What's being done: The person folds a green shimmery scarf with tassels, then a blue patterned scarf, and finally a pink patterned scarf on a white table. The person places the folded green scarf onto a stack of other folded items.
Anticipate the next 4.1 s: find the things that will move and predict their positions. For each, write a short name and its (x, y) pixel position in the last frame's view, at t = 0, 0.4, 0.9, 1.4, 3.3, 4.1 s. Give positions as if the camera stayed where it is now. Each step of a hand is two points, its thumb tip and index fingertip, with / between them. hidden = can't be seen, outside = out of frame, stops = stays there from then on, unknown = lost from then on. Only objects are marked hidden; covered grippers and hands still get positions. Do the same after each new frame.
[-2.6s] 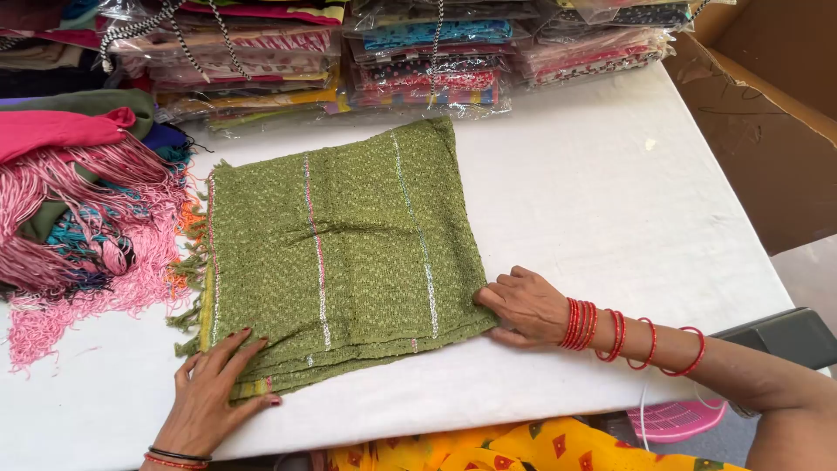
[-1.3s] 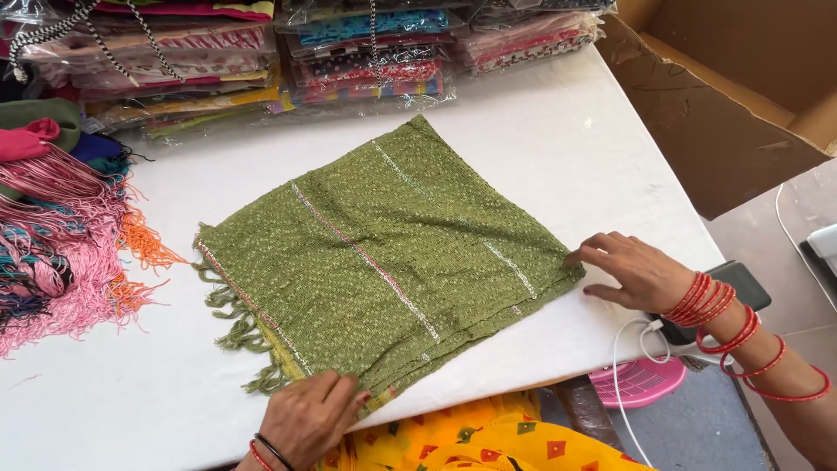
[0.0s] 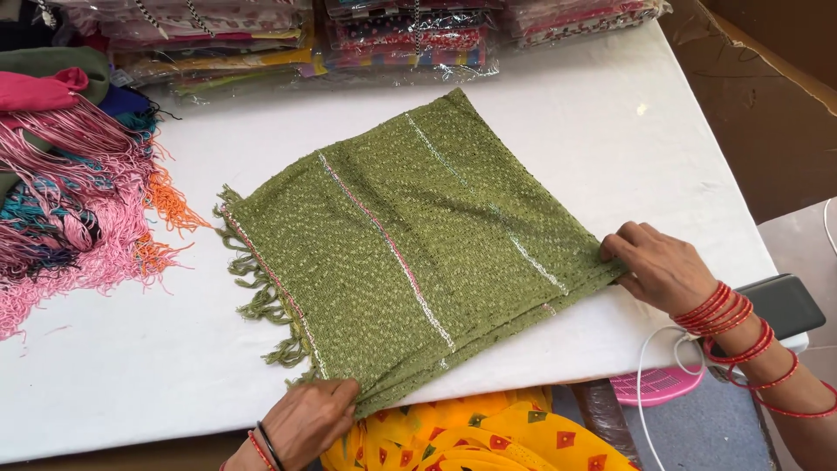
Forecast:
left hand: (350, 410)/(342, 401) (357, 393)/(340, 376) (398, 233)/(380, 180) (313, 252)/(283, 200) (360, 319)/(367, 286) (409, 188)/(411, 158)
right hand: (623, 274)/(605, 252) (625, 299)/(593, 267) (422, 171)/(415, 131) (441, 119)/(448, 91) (469, 294)/(437, 239) (348, 405)/(317, 410)

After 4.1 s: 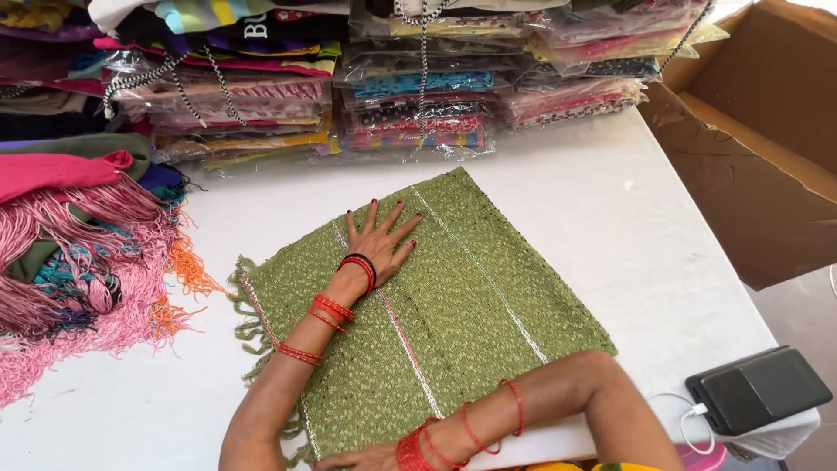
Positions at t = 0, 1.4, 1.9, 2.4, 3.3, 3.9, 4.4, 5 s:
green tasseled scarf: (421, 317) (441, 295) (511, 164) (502, 226) (484, 337) (471, 275) (471, 267) (466, 261)
left hand: (416, 245)/(419, 216) (439, 127)/(458, 116) unknown
right hand: (347, 464)/(315, 469) (616, 305)/(600, 288) (770, 64)/(770, 47) unknown

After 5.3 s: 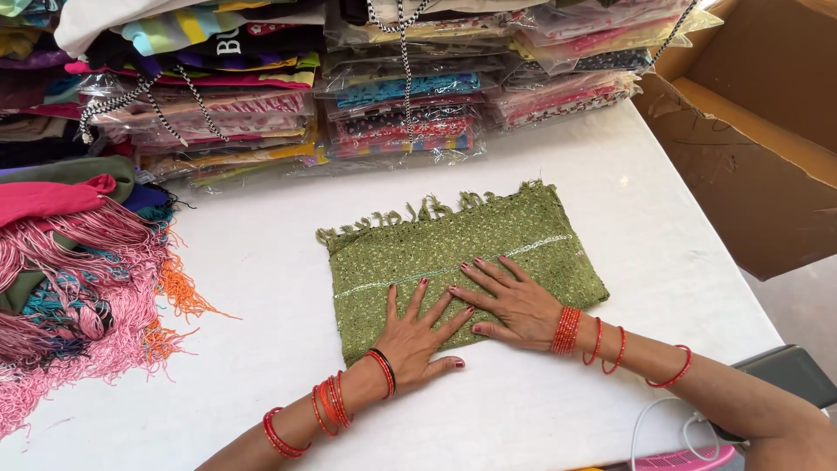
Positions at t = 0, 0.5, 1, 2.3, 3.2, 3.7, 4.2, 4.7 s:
green tasseled scarf: (460, 272) (457, 272) (459, 276) (460, 271) (456, 273) (451, 278) (405, 294) (395, 297)
left hand: (463, 365)/(467, 310) (413, 321)/(401, 281) (446, 264)/(437, 223) (482, 348)/(454, 269) (493, 338)/(468, 273) (502, 370)/(481, 306) (507, 408)/(489, 359) (515, 410)/(482, 401)
right hand: (472, 328)/(452, 285) (534, 266)/(528, 226) (458, 251)/(452, 216) (530, 243)/(536, 201) (549, 262)/(571, 223) (532, 230)/(534, 215) (368, 317)/(360, 276) (377, 288)/(362, 255)

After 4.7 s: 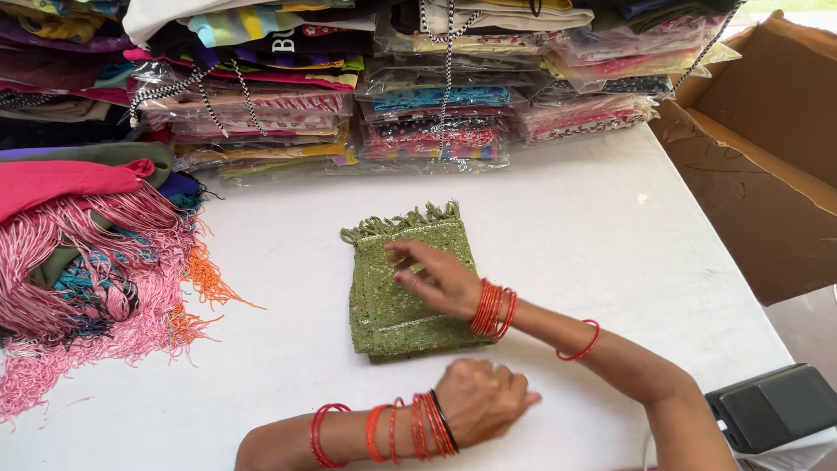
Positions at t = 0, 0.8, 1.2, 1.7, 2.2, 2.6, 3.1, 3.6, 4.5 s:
green tasseled scarf: (416, 288) (417, 285) (413, 284) (415, 289) (415, 283) (411, 281) (409, 269) (436, 313) (431, 298)
left hand: (529, 402)/(497, 394) (432, 294)/(401, 241) (404, 261)/(400, 229) (383, 238)/(386, 218) (424, 314)/(422, 274) (415, 360)/(422, 319) (403, 339)/(416, 297) (387, 251)/(385, 210) (429, 266)/(429, 236)
right hand: (399, 278)/(386, 245) (448, 268)/(443, 222) (428, 298)/(417, 248) (463, 375)/(431, 349) (472, 370)/(440, 332) (486, 338)/(458, 323) (471, 302)/(450, 280) (502, 218)/(485, 200) (432, 274)/(438, 228)

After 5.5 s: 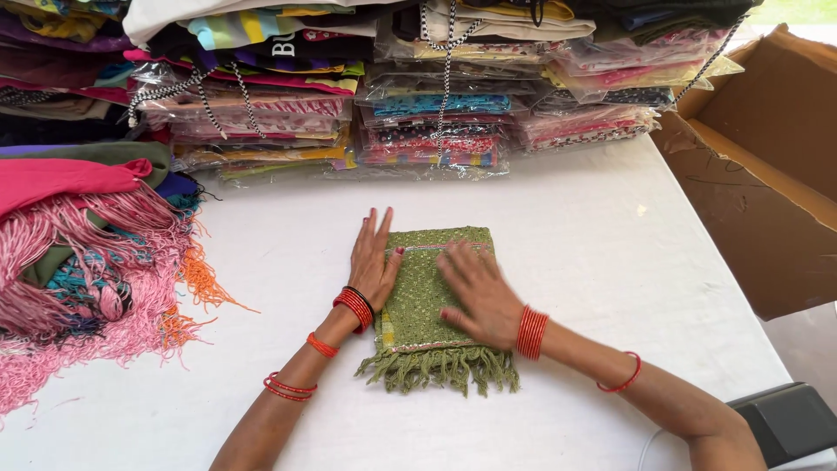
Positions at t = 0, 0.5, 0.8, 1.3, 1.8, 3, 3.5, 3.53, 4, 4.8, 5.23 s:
green tasseled scarf: (438, 304) (446, 307) (443, 307) (445, 307) (445, 310) (333, 203) (272, 98) (276, 106) (327, 220) (325, 98) outside
left hand: (402, 247)/(390, 209) (417, 267)/(426, 239) (417, 267)/(425, 238) (424, 233)/(424, 223) (443, 267)/(432, 243) (380, 162)/(357, 129) (248, 56)/(258, 28) (249, 60)/(262, 33) (333, 174)/(342, 153) (317, 168)/(216, 100) (191, 106)/(154, 73)
right hand: (440, 310)/(440, 255) (429, 410)/(393, 366) (442, 417)/(405, 375) (509, 258)/(518, 225) (498, 192)/(507, 181) (505, 198)/(507, 191) (463, 204)/(465, 182) (450, 208)/(453, 181) (345, 207)/(357, 94) (348, 28)/outside outside

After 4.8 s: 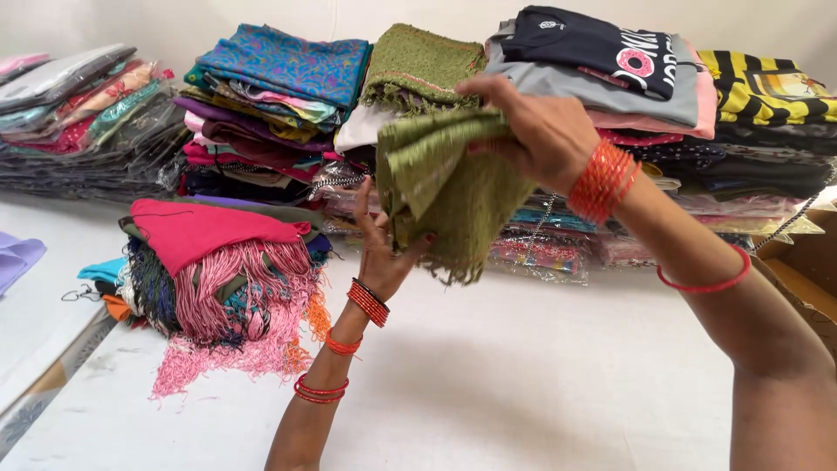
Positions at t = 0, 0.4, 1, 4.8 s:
green tasseled scarf: (451, 190) (416, 118) (444, 13) hidden
left hand: (429, 238)/(370, 179) (355, 182)/(343, 160) (405, 32)/(399, 6) unknown
right hand: (481, 147)/(468, 89) (490, 87)/(499, 86) unknown

